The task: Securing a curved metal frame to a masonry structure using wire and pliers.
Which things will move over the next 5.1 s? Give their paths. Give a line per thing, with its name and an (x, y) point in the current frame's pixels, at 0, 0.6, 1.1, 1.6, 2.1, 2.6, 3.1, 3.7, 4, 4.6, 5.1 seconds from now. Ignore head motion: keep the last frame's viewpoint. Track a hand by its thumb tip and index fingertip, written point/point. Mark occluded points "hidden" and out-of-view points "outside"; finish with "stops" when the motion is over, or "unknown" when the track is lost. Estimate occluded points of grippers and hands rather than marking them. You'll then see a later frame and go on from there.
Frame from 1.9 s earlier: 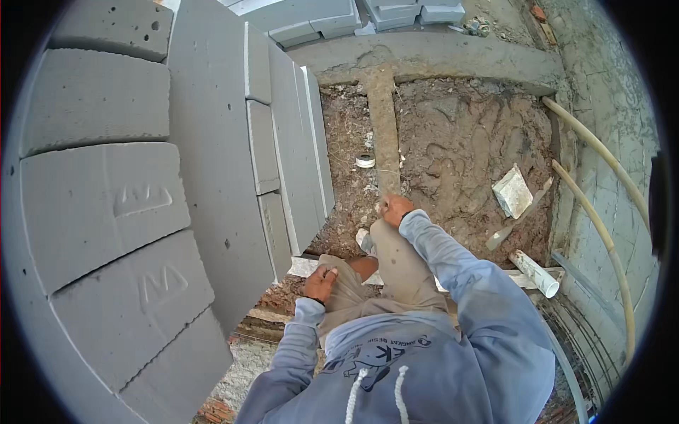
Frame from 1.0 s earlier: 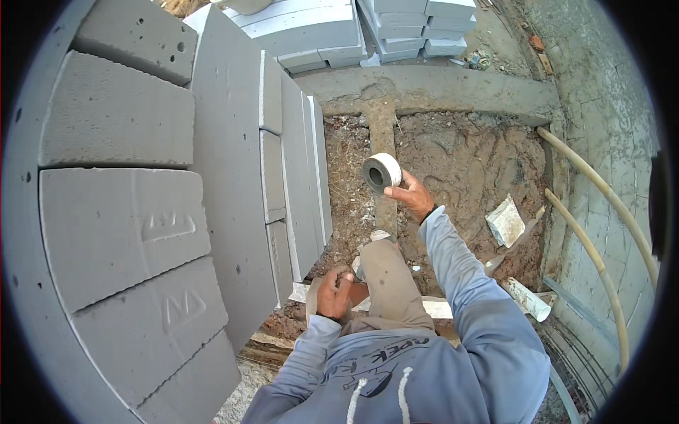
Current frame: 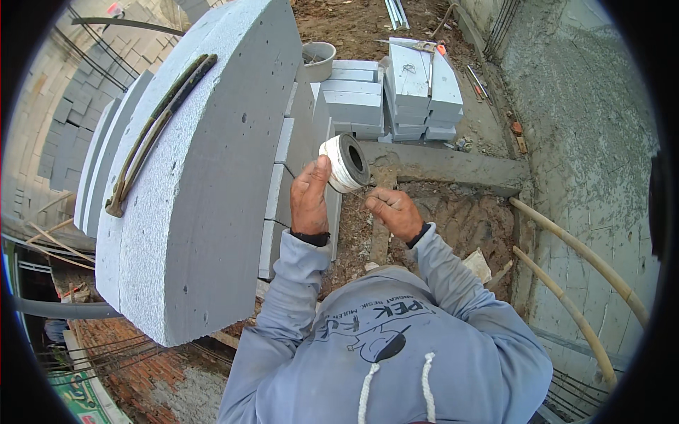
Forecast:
white spool of string: (345, 163) (331, 191) (353, 212) (355, 213) (361, 219) (359, 220) (347, 214) (334, 201) (346, 221) (347, 219) (350, 227)
left hand: (318, 156)/(339, 155) (330, 190)/(328, 202) (353, 202)/(345, 218) (352, 205)/(348, 217) (362, 214)/(352, 226) (359, 213)/(351, 224) (349, 204)/(346, 220) (323, 196)/(333, 206) (340, 208)/(344, 220) (349, 218)/(340, 226) (344, 217)/(347, 228)
right hand: (369, 202)/(364, 209) (354, 227)/(355, 229) (368, 205)/(369, 204) (371, 189)/(371, 188) (375, 195)/(377, 191) (370, 197)/(371, 194) (364, 205)/(362, 204) (352, 247)/(354, 249) (356, 189)/(361, 191) (360, 203)/(359, 199) (361, 211)/(363, 211)

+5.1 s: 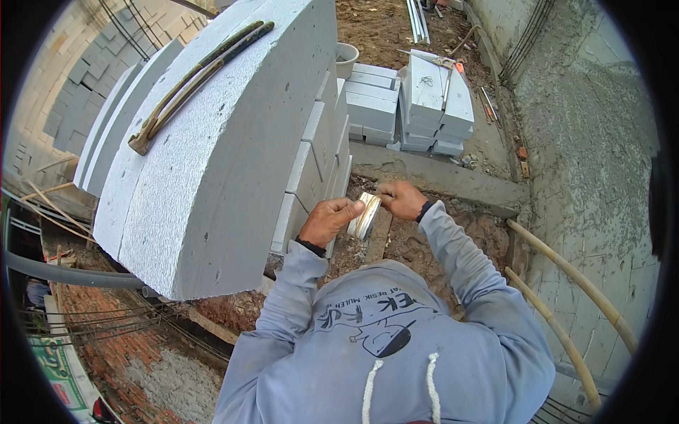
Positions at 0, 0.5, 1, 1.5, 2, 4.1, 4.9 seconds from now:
white spool of string: (364, 215) (352, 189) (371, 219) (360, 182) (365, 198) hidden hidden
left hand: (362, 203)/(361, 216) (345, 188)/(352, 194) (368, 217)/(360, 227) (363, 197)/(358, 197) (351, 188)/(364, 197) (344, 374)/(350, 368) (388, 357)/(389, 348)
right hand: (374, 203)/(376, 204) (359, 233)/(358, 241) (390, 199)/(395, 194) (380, 235)/(378, 225) (363, 228)/(372, 170) (82, 395)/(77, 392) (300, 357)/(294, 355)

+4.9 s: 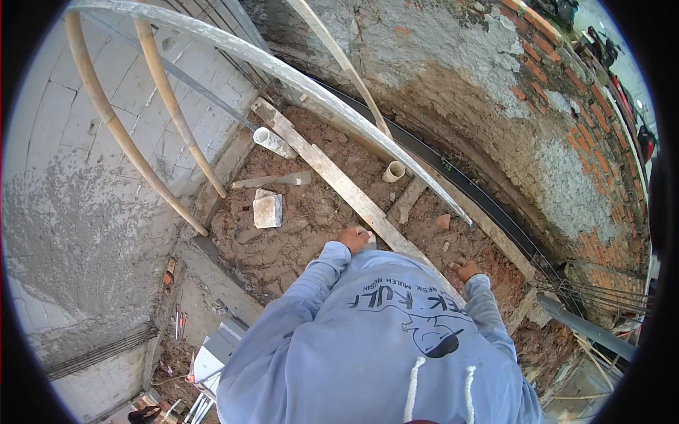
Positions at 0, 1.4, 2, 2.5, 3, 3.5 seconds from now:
left hand: (368, 234)/(363, 240) (336, 247)/(335, 246) (270, 197)/(273, 202) (224, 189)/(226, 196) (237, 137)/(241, 139) (259, 111)/(262, 111)
right hand: (451, 265)/(455, 264) (357, 200)/(360, 196) (312, 146)/(319, 145) (259, 163)/(267, 164) (289, 105)/(292, 108) (297, 93)/(298, 92)

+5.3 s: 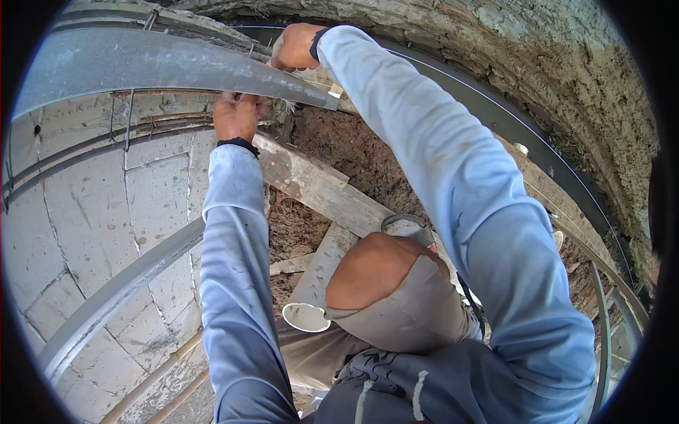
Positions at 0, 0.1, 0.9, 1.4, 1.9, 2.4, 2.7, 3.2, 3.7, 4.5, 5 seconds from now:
thin pale string line: hidden hidden (321, 111) (317, 82) (313, 86) (305, 84) (309, 85) (305, 144) (307, 143) (310, 137) (311, 133)
left hand: (254, 89)/(256, 92) (255, 81)/(256, 83) (289, 104)/(295, 104) (269, 105)/(271, 106) (267, 95)/(265, 96) (264, 103)/(266, 106) (277, 115)/(278, 118) (289, 113)/(288, 116) (294, 109)/(277, 100) (287, 107)/(283, 100) (284, 106)/(280, 99)
right hand: (276, 61)/(278, 60) (281, 68)/(286, 68) (335, 108)/(342, 104) (346, 93)/(349, 85) (338, 89)/(338, 85) (334, 93)/(333, 93) (332, 110)/(334, 96) (329, 154)/(327, 145) (333, 165)/(331, 154) (338, 163)/(334, 149) (337, 164)/(334, 145)

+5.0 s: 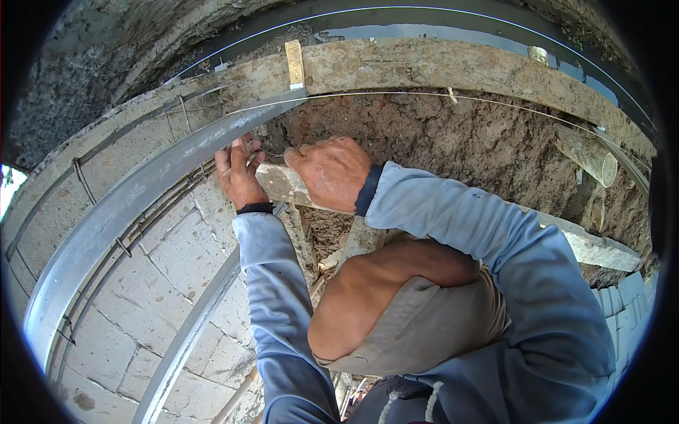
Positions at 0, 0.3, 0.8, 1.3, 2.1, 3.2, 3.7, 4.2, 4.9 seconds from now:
thin pale string line: (273, 154) (271, 144) (268, 123) (254, 100) hidden hidden (255, 106) (254, 135) (252, 136)
left hand: (235, 140)/(233, 132) (242, 142)/(239, 134) (249, 134)/(244, 131) (253, 132)/(243, 128) (254, 129)/(248, 134) (212, 121)/(213, 117) (223, 130)/(225, 121) (226, 129)/(234, 122) (227, 133)/(233, 128)
right hand: (310, 175)/(299, 156) (307, 163)/(305, 151) (297, 126)/(301, 121) (266, 56)/(266, 52) (209, 78)/(203, 78) (195, 118)/(186, 121) (259, 150)/(254, 136) (261, 144)/(256, 121) (254, 126)/(242, 103)

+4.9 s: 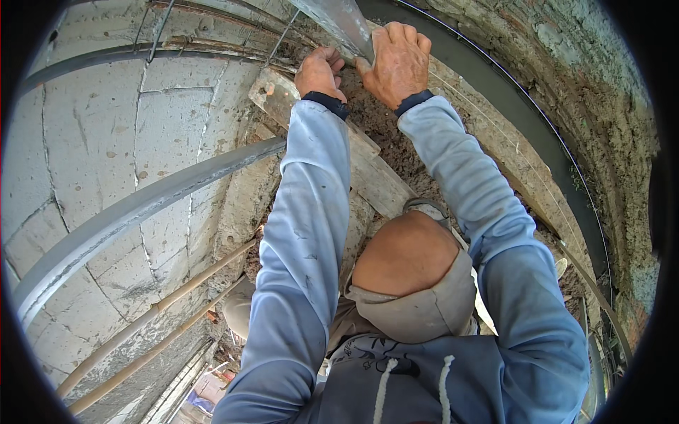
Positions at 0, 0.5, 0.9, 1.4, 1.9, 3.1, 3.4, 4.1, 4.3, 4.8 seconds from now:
thin pale string line: (348, 65) (353, 66) (358, 66) hidden hidden (357, 62) stops
left hand: (326, 46)/(331, 47) (340, 59)/(346, 67) (350, 62)/(357, 67) (354, 63)/(362, 62) (356, 61)/(373, 53) (343, 56)/(350, 57) (349, 56)/(351, 55) (351, 55)/(350, 50) (353, 56)/(349, 50) (356, 57)/(345, 49)
right hand: (363, 59)/(374, 36) (363, 59)/(375, 35) (364, 59)/(375, 39) (359, 59)/(376, 40) (360, 56)/(379, 37) (372, 61)/(379, 39) (378, 65)/(378, 39) (382, 57)/(381, 40) (381, 59)/(380, 42) (368, 70)/(372, 70)

